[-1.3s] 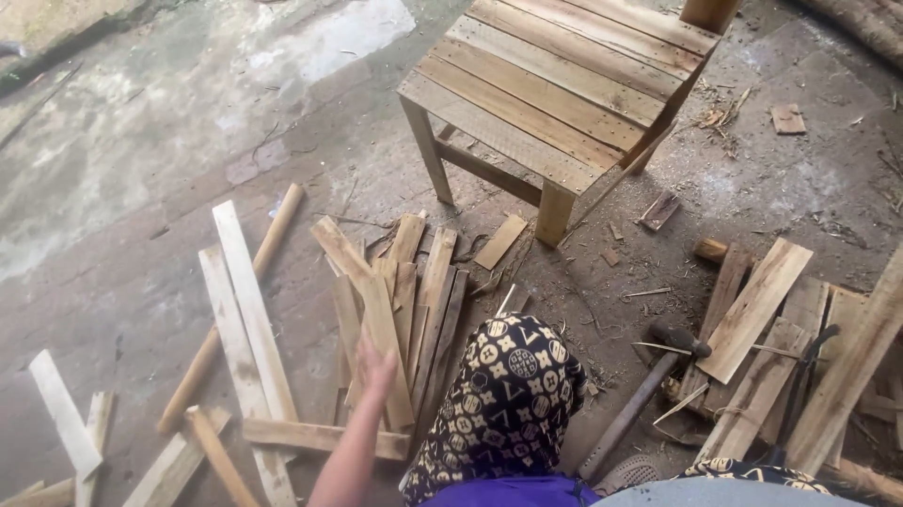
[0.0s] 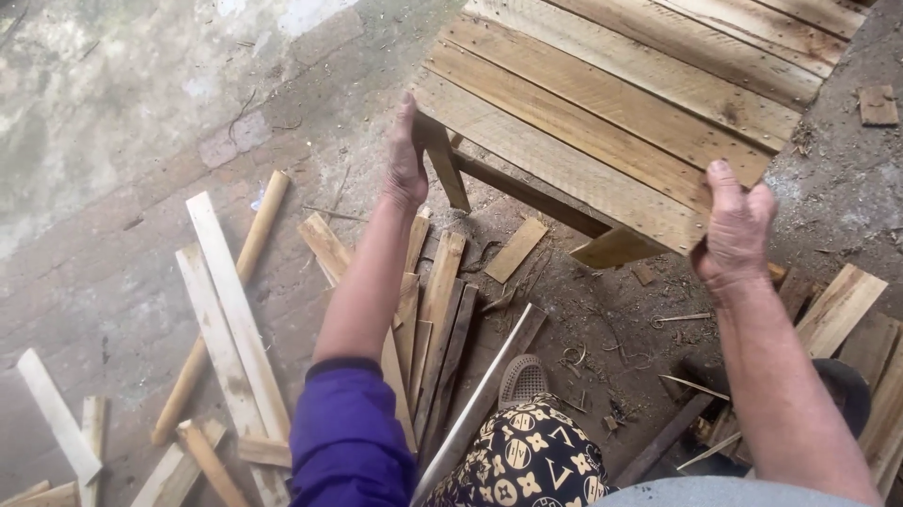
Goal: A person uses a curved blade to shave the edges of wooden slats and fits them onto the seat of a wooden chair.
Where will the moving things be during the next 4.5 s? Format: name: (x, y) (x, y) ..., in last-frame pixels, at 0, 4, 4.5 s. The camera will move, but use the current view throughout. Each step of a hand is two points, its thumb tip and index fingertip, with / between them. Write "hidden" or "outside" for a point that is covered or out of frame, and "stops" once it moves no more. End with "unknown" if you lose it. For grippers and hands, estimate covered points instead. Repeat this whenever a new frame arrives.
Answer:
wooden chair with slatted seat: (621, 106) (644, 71) (644, 71)
left hand: (406, 100)/(424, 118) (495, 12)/(488, 11) (493, 19)/(485, 9)

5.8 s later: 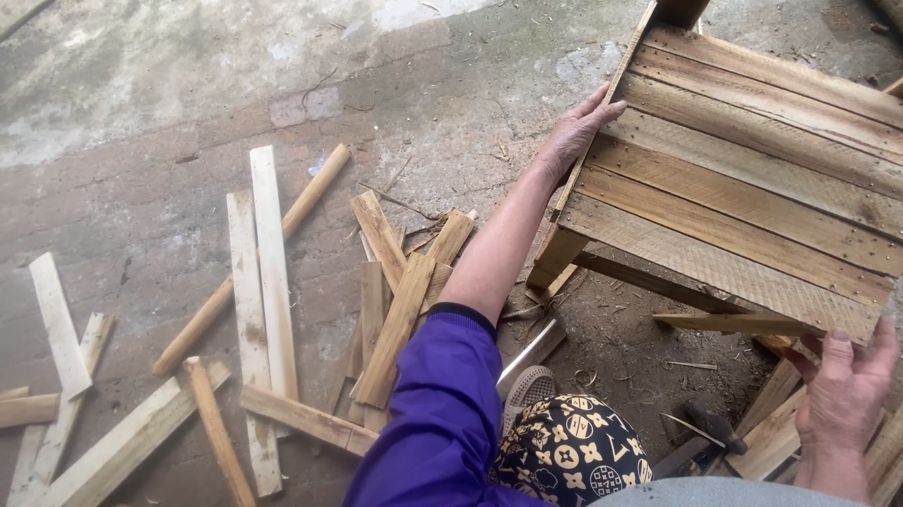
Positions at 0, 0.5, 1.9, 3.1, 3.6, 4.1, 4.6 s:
narrow pale wooden slat: (604, 110) (606, 107) (607, 107) (608, 109) (601, 114) (594, 109) (589, 91)
left hand: (622, 105)/(611, 82) (626, 111)/(614, 77) (627, 127)/(609, 83) (636, 125)/(618, 89) (628, 126)/(611, 97) (619, 128)/(606, 92) (606, 121)/(591, 97)
right hand: (835, 334)/(890, 312) (823, 378)/(858, 363) (805, 403)/(824, 391) (774, 401)/(785, 386) (771, 406)/(781, 391) (877, 398)/(884, 366) (899, 437)/outside

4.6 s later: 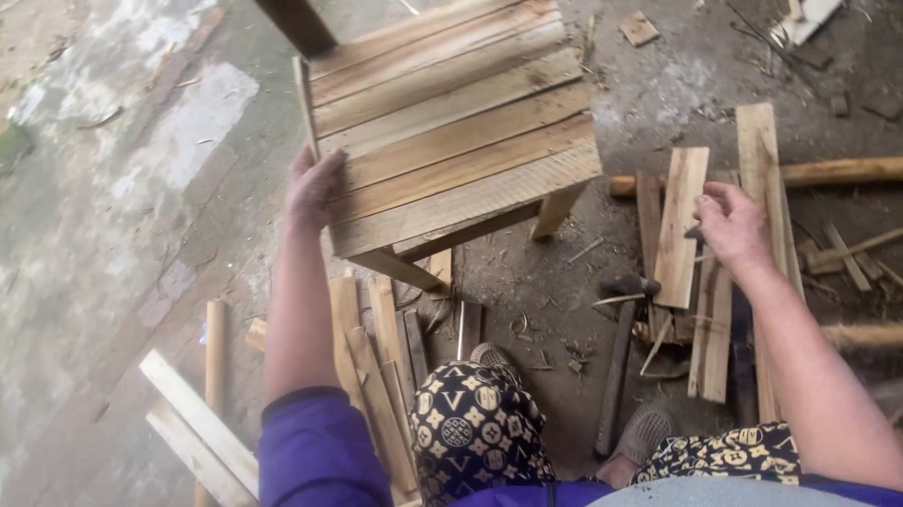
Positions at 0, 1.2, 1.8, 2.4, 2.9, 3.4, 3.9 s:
narrow pale wooden slat: (312, 144) (307, 134) (294, 137) (317, 143) (318, 151) (308, 148) (301, 280)
left hand: (341, 154)/(322, 144) (329, 145)/(320, 133) (316, 153)/(299, 148) (343, 151)/(336, 144) (344, 141)/(324, 130) (314, 137)/(311, 126) (331, 291)/(299, 279)
right hand: (700, 201)/(706, 187) (599, 368)/(617, 359) (605, 352)/(622, 333) (612, 360)/(621, 351) unknown

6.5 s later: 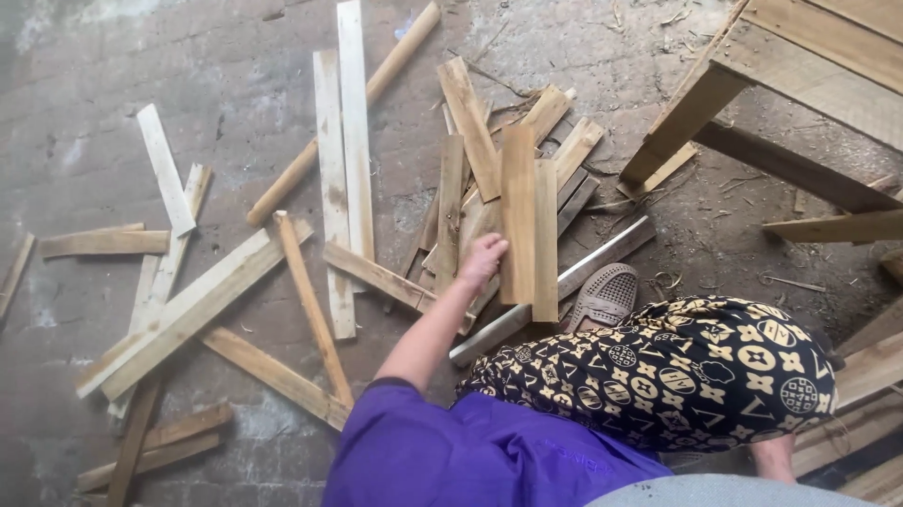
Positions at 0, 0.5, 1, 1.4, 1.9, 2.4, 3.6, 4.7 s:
wide golden-brown wooden slat: (518, 214) (548, 236) (544, 230) (533, 204) (557, 205) (601, 124) outside outside
curved black billhook blade: outside outside outside outside outside outside (896, 488) outside
left hand: (510, 242)/(503, 232) (554, 254)/(531, 244) (563, 232)/(526, 218) (550, 201)/(520, 193) (555, 196)/(516, 179) (583, 105)/outside (858, 350)/(889, 330) outside

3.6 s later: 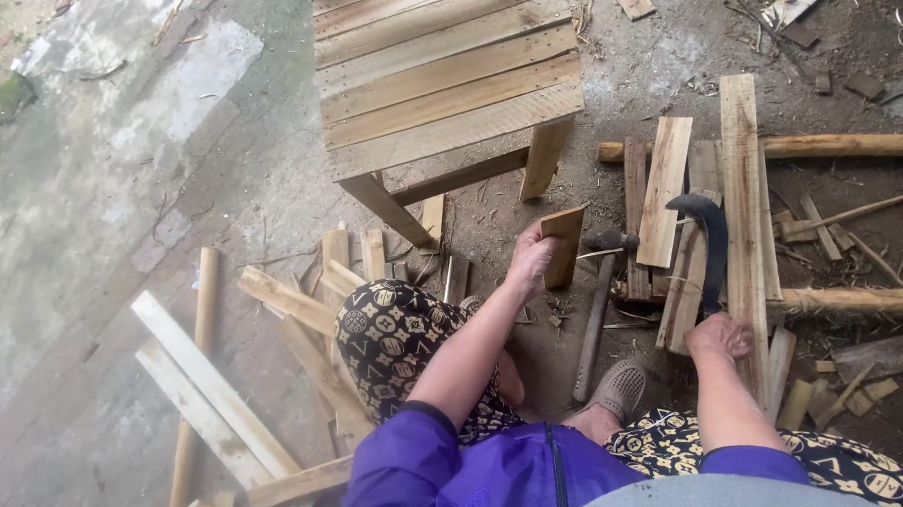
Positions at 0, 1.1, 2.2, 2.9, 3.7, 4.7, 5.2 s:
wide golden-brown wooden slat: (562, 246) (592, 261) (599, 268) (598, 268) (595, 265) stops
curved black billhook blade: (713, 289) (882, 357) (641, 308) (638, 307) (621, 316) (616, 320) (614, 325)
left hand: (562, 247)/(564, 223) (604, 258)/(609, 247) (597, 269)/(607, 255) (598, 273)/(607, 256) (598, 261)/(606, 254) (585, 254)/(585, 249) (587, 250)/(585, 248)
right hand: (690, 337)/(723, 333) (838, 349)/(836, 308) (633, 292)/(631, 253) (628, 290)/(630, 246) (611, 295)/(606, 301) (608, 297)/(603, 307) (606, 300)/(599, 315)

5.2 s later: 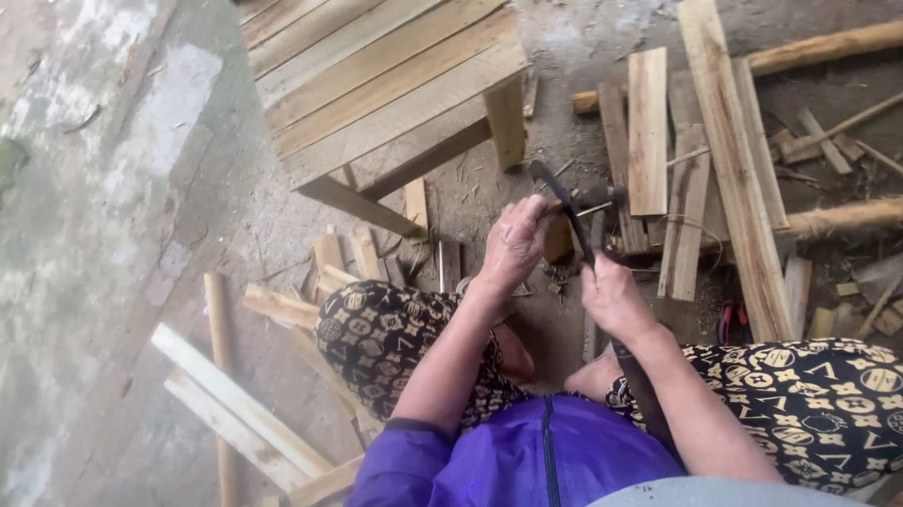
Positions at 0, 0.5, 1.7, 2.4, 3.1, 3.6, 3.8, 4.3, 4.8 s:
wide golden-brown wooden slat: (556, 230) (555, 231) (555, 239) (571, 258) (572, 219) (568, 212) (572, 223) (574, 219) (564, 213)
curved black billhook blade: (600, 282) (599, 284) (604, 299) (620, 283) (675, 276) (637, 256) (628, 263) (624, 264) (615, 258)
left hand: (550, 212)/(548, 210) (551, 215)/(551, 211) (548, 223)/(549, 217) (583, 287)/(591, 281) (540, 169)/(534, 159) (558, 213)/(568, 200) (564, 223)/(571, 215) (576, 214)/(578, 202) (561, 213)/(569, 203)
right hand: (584, 259)/(579, 276) (585, 268)/(581, 272) (589, 277)/(586, 291) (597, 257)/(600, 280) (655, 265)/(639, 253) (627, 247)/(620, 219) (618, 248)/(613, 219) (612, 251)/(606, 225) (608, 249)/(598, 236)

